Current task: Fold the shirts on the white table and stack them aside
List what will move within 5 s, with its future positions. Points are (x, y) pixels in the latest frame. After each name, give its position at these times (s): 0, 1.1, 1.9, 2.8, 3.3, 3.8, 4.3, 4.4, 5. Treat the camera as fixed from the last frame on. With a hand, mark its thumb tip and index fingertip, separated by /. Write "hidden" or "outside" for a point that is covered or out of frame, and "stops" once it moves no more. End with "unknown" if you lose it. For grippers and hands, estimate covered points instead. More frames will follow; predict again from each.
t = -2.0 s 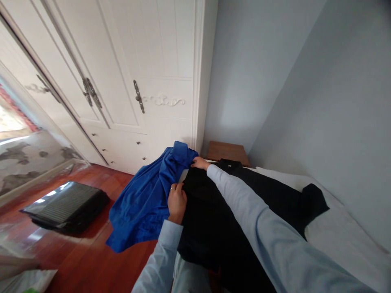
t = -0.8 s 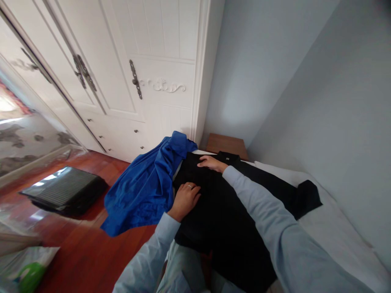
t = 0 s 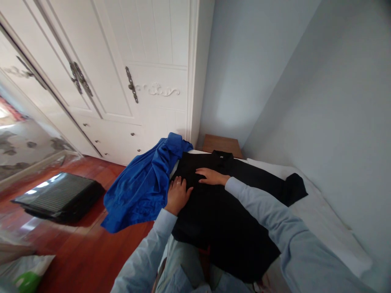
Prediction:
black collared shirt: (220, 208) (214, 195) (219, 196) (216, 198) (222, 199) (216, 199) stops
left hand: (191, 187)/(188, 180) (268, 205)/(264, 191) (255, 201)/(254, 196) (240, 199)/(242, 187) (244, 198)/(243, 189) (238, 198)/(237, 187) (241, 192)/(235, 183) (242, 191)/(235, 185) (235, 191)/(235, 183)
right hand: (199, 180)/(194, 173) (291, 178)/(296, 179) (272, 212)/(268, 193) (254, 200)/(248, 189) (287, 217)/(281, 219) (248, 176)/(247, 167) (248, 177)/(248, 169) (250, 175)/(247, 170) (252, 174)/(248, 173)

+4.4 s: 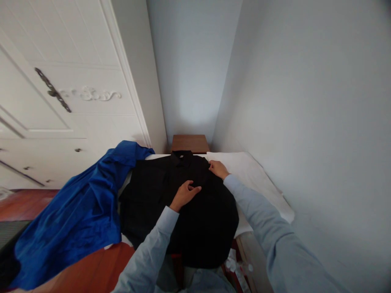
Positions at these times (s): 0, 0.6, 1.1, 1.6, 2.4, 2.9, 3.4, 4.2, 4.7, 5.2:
left hand: (199, 187)/(194, 182) (194, 189)/(194, 181) (193, 176)/(196, 171) (207, 191)/(202, 180) (194, 188)/(195, 179) (197, 206)/(194, 193) (196, 206)/(196, 195) (193, 204)/(194, 198) stops
right hand: (210, 169)/(207, 165) (210, 168)/(207, 167) (219, 163)/(215, 163) (213, 163)/(210, 158) (214, 190)/(212, 178) (198, 216)/(194, 205) (201, 178)/(195, 175) (196, 180)/(196, 173) (196, 186)/(195, 172) (196, 183)/(195, 172)

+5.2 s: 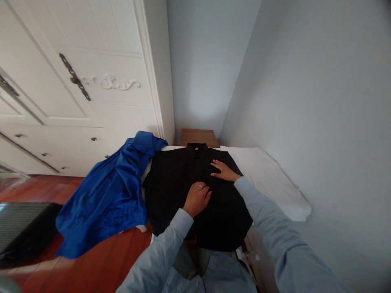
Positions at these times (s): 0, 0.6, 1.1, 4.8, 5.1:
black collared shirt: (196, 190) (196, 193) (196, 193) (205, 234) (210, 221)
left hand: (210, 192)/(211, 190) (192, 200)/(192, 190) (182, 188)/(180, 181) outside/(114, 265) (128, 238)/(127, 233)
right hand: (211, 175)/(209, 164) (208, 170)/(203, 166) (206, 177)/(204, 177) (311, 253)/(285, 236) (295, 230)/(282, 214)

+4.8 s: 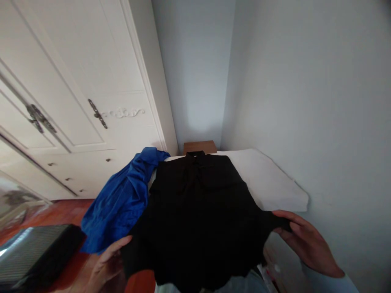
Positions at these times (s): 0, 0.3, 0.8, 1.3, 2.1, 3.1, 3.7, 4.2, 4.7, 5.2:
black collared shirt: (197, 213) (199, 200) (197, 173) (196, 175) (199, 182) (199, 178) (196, 181) (192, 183) stops
left hand: (120, 255)/(127, 242) (137, 215)/(136, 211) (159, 148)/(158, 150) (161, 149)/(160, 153) (180, 161)/(179, 159) (177, 152)/(181, 149) (177, 160)/(177, 159) (175, 161)/(175, 158) (172, 154)/(173, 155) (172, 152)/(173, 154)
right hand: (287, 221)/(271, 215) (271, 203)/(263, 194) (225, 139)/(226, 141) (227, 148)/(228, 149) (208, 158)/(206, 155) (209, 152)/(206, 149) (191, 155)/(186, 154) (182, 157)/(175, 157) (178, 154)/(181, 153) (181, 153)/(184, 153)

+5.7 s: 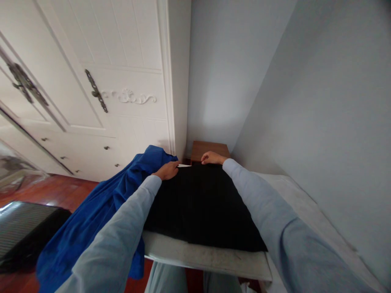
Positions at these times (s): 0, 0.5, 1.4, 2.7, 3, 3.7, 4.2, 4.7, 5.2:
black collared shirt: (202, 206) (202, 205) (204, 204) (212, 201) (212, 201) (212, 203) (214, 205) (209, 203) (209, 201)
left hand: (176, 169)/(181, 164) (179, 166)/(180, 165) (175, 179)/(174, 168) (165, 185)/(162, 177) (163, 183)/(161, 178) (144, 221)/(146, 210) (178, 216)/(178, 201) (181, 210)/(172, 196) (193, 188)/(193, 181)
right hand: (203, 164)/(201, 163) (206, 166)/(198, 164) (203, 160)/(206, 162) (256, 193)/(257, 190) (256, 188)/(258, 187) (277, 235)/(273, 217) (264, 223)/(259, 208) (251, 230)/(247, 213) (197, 195)/(196, 183)

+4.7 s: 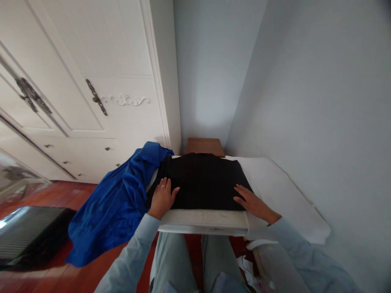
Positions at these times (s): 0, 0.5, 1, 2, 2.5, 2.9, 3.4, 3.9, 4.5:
left hand: (177, 188)/(169, 180) (187, 173)/(187, 168) (175, 168)/(166, 164) (185, 160)/(186, 156) (185, 156)/(184, 156) (183, 159)/(182, 160) (182, 153)/(183, 154) (184, 150)/(184, 149) (163, 185)/(159, 177)
right hand: (234, 198)/(232, 188) (190, 178)/(190, 170) (212, 175)/(211, 168) (218, 158)/(214, 153) (220, 154)/(217, 152) (219, 157)/(218, 155) (220, 160)/(220, 160) (223, 155)/(222, 156) (223, 180)/(221, 170)

